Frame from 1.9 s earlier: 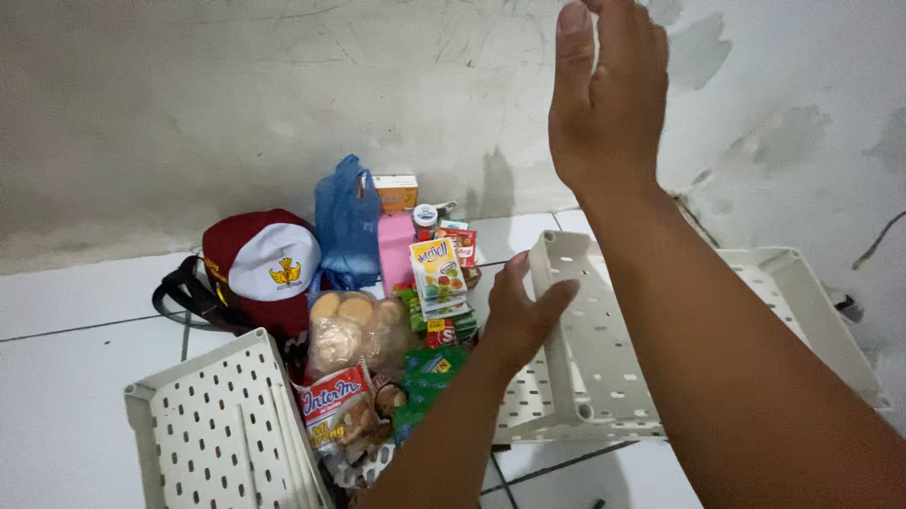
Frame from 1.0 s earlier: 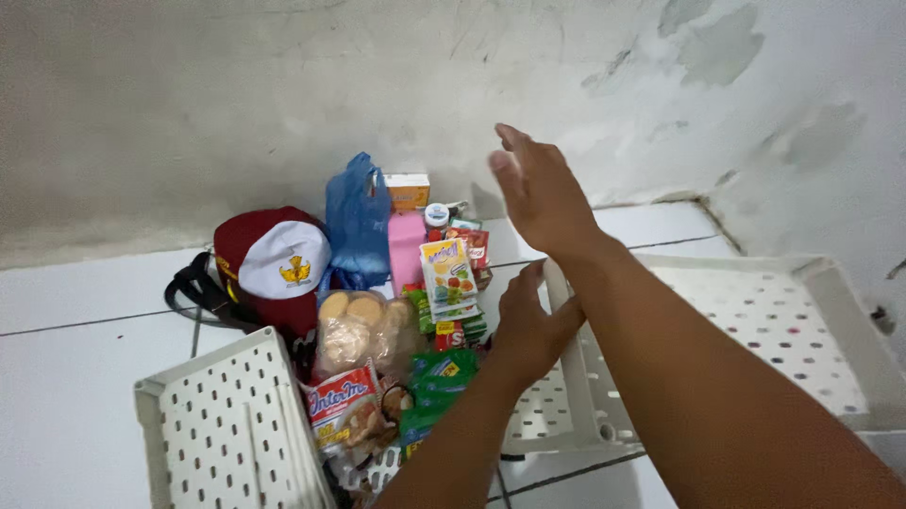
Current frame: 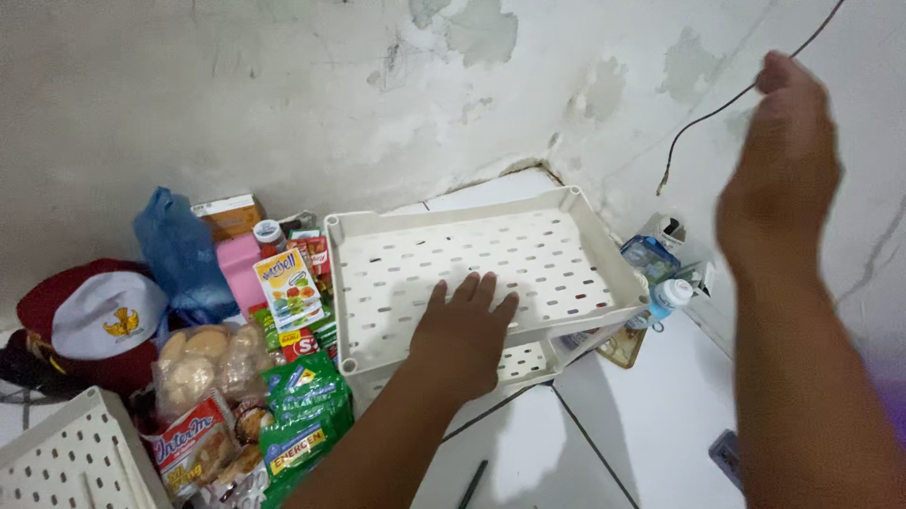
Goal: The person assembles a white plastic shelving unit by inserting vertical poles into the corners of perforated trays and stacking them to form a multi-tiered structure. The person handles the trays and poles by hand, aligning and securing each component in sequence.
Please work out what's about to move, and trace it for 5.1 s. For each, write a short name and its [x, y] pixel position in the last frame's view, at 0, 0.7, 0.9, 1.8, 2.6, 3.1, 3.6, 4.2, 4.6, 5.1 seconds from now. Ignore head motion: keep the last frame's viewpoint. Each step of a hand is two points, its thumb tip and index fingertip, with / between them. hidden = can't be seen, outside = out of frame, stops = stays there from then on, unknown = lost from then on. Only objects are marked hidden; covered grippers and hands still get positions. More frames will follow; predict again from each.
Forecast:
white tiered plastic shelf cart: [474, 297] [472, 301] [473, 300] [491, 323] [537, 293] [530, 290] [518, 302] [480, 283] [474, 289] [474, 294]
left hand: [485, 356]/[513, 292] [481, 358]/[519, 298] [531, 354]/[502, 297] [524, 313]/[480, 261] [376, 286]/[384, 263] [379, 295]/[388, 280] [378, 233]/[324, 197] [380, 175]/[359, 156] [420, 58]/[386, 21] [433, 139]/[395, 92]
right hand: [778, 110]/[769, 79] [592, 213]/[619, 176] [596, 194]/[617, 165] [528, 120]/[538, 121] [219, 279]/[256, 174] [232, 327]/[268, 236] [565, 119]/[567, 107] [624, 237]/[619, 196] [609, 245]/[610, 200] [607, 247]/[611, 202]

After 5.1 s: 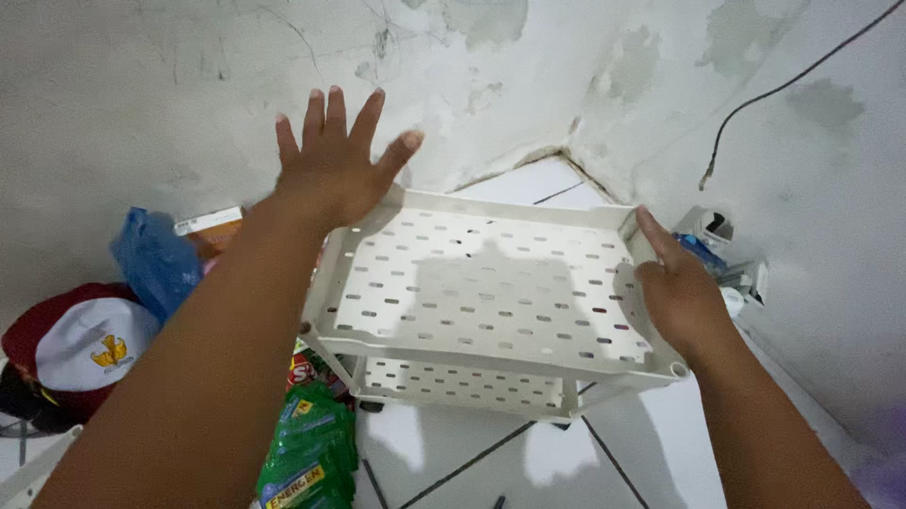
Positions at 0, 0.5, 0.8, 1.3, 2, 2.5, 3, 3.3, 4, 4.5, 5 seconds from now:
white tiered plastic shelf cart: [488, 304] [497, 297] [497, 290] [499, 299] [519, 308] [525, 293] stops
left hand: [414, 146]/[369, 89] [450, 269]/[412, 188] [415, 370]/[467, 302] [424, 357]/[463, 300] [404, 230]/[362, 164] [131, 283]/[146, 221] [29, 500]/[28, 481] outside outside outside outside
right hand: [641, 267]/[644, 210] [644, 243]/[643, 209] [663, 194]/[667, 173] [604, 139]/[631, 116] [629, 125]/[626, 125] [405, 183]/[427, 141] [54, 435]/[75, 369] [66, 502]/[99, 468] outside outside outside

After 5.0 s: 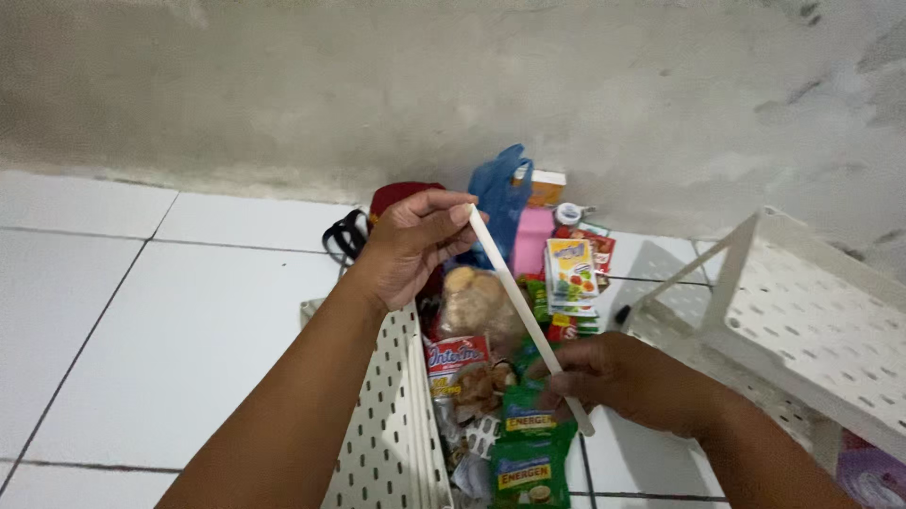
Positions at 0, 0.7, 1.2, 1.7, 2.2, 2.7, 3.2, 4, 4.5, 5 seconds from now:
white tiered plastic shelf cart: [793, 346] [793, 346] [793, 346] [793, 346] [817, 391] [829, 396] [845, 400] [831, 403] [855, 399] [842, 389]
white plastic pole: [529, 320] [793, 252] outside outside [894, 208] [837, 214] [838, 223] [900, 238] [880, 236] [878, 239]
left hand: [461, 210]/[472, 203] [681, 152]/[648, 122] [782, 287]/[761, 292] [697, 313]/[699, 257] [739, 363]/[763, 289] [735, 350]/[758, 295] [731, 352]/[758, 299] [726, 346]/[735, 296] [720, 348]/[735, 300] [711, 351]/[725, 302]
right hand: [548, 378]/[529, 378] outside/[852, 237] outside outside/[888, 259] [834, 278]/[836, 283] [813, 292]/[809, 283] [795, 301]/[812, 285] outside outside outside

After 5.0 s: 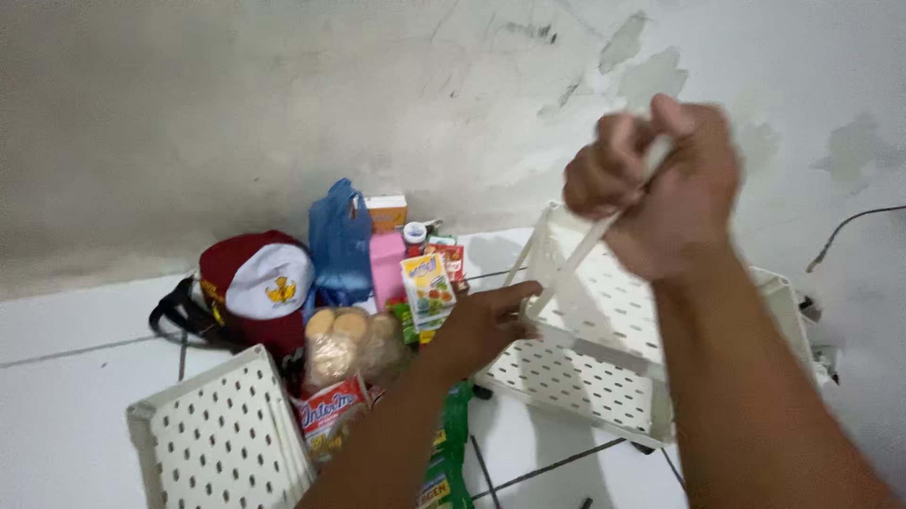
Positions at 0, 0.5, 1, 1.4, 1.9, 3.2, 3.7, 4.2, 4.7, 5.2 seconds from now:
white tiered plastic shelf cart: [644, 325] [656, 330] [596, 323] [596, 323] [596, 323] [596, 323] [596, 323] [596, 323] [596, 323] [613, 300]
white plastic pole: [599, 229] [597, 237] [636, 185] stops
white plastic pole: hidden hidden hidden hidden hidden [362, 363] [489, 321] [762, 282] outside outside
left hand: [536, 335]/[538, 288] [538, 336]/[545, 293] [429, 315]/[434, 260] [255, 368]/[255, 338] [251, 398]/[248, 391] [327, 279]/[324, 252] [443, 190]/[444, 158] [754, 143]/[742, 98] [901, 342]/outside [872, 422]/[854, 376]
right hand: [670, 89]/[657, 178] [672, 117]/[659, 169] [711, 116]/[660, 159] [349, 383]/[355, 379] [302, 506]/[310, 494] [367, 419]/[385, 397] [495, 367]/[515, 372] [745, 339]/[746, 333] outside outside

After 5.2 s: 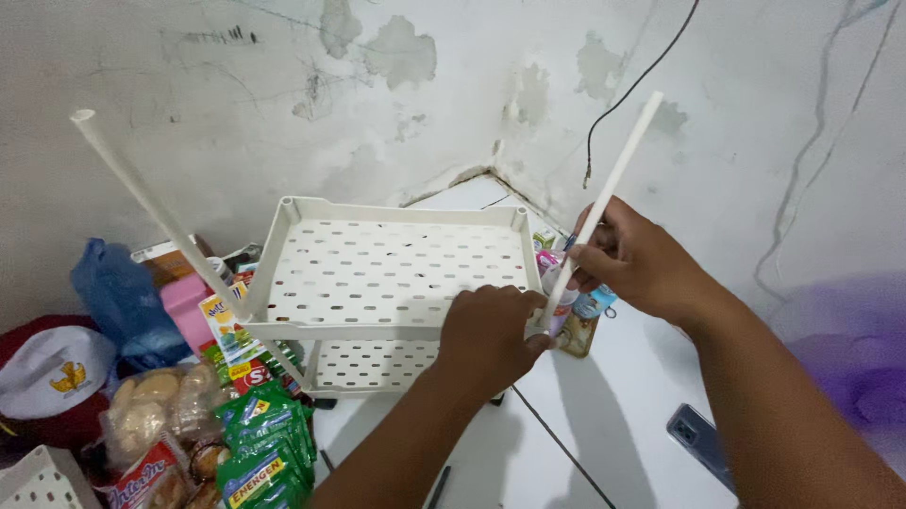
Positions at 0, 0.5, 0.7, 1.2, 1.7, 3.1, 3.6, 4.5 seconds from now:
white tiered plastic shelf cart: [396, 294] [404, 293] [400, 291] [397, 294] [407, 296] [443, 303] stops
white plastic pole: [597, 212] [591, 214] [606, 224] [598, 247] [598, 263] hidden hidden hidden
left hand: [550, 346]/[539, 310] [544, 336]/[536, 316] [542, 335]/[536, 316] [542, 338]/[538, 318] [541, 343]/[540, 329] [11, 328]/[46, 312] outside outside
right hand: [568, 244]/[579, 233] [555, 268]/[568, 235] [554, 274]/[579, 254] [548, 282]/[562, 270] [661, 146]/[652, 221] [264, 307]/[270, 309] [147, 477]/[166, 469] [98, 504]/[116, 487]

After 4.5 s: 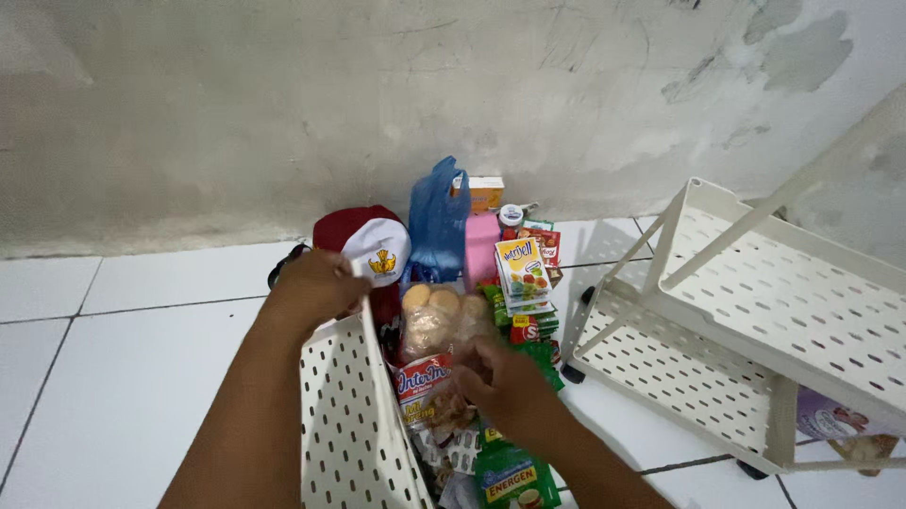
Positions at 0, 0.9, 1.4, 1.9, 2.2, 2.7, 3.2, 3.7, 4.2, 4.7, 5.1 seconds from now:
white tiered plastic shelf cart: [757, 325] [757, 325] [771, 340] [768, 333] [762, 332] [771, 324] [771, 323] [774, 314] [784, 301] [787, 302] [791, 309]
white plastic pole: [382, 382] [766, 242] [904, 163] [894, 90] [852, 92] [779, 82] [773, 82] [810, 57] [796, 66] [780, 79] [780, 90]
left hand: [366, 288]/[358, 295] [662, 164]/[668, 190] [686, 241]/[673, 237] [667, 258]/[654, 226] [671, 261]/[659, 228] [671, 263]/[657, 231] [665, 269]/[654, 232] [666, 267]/[652, 229] [664, 270]/[651, 236] [666, 265]/[645, 244] [515, 229]/[521, 236]
right hand: [458, 374]/[460, 366] [769, 313]/[736, 287] [842, 207]/[824, 203] [812, 127]/[824, 118] [766, 128]/[790, 124] [730, 123]/[743, 113] [722, 132]/[729, 127] outside/[864, 16] outside/[829, 18] outside/[801, 38] outside

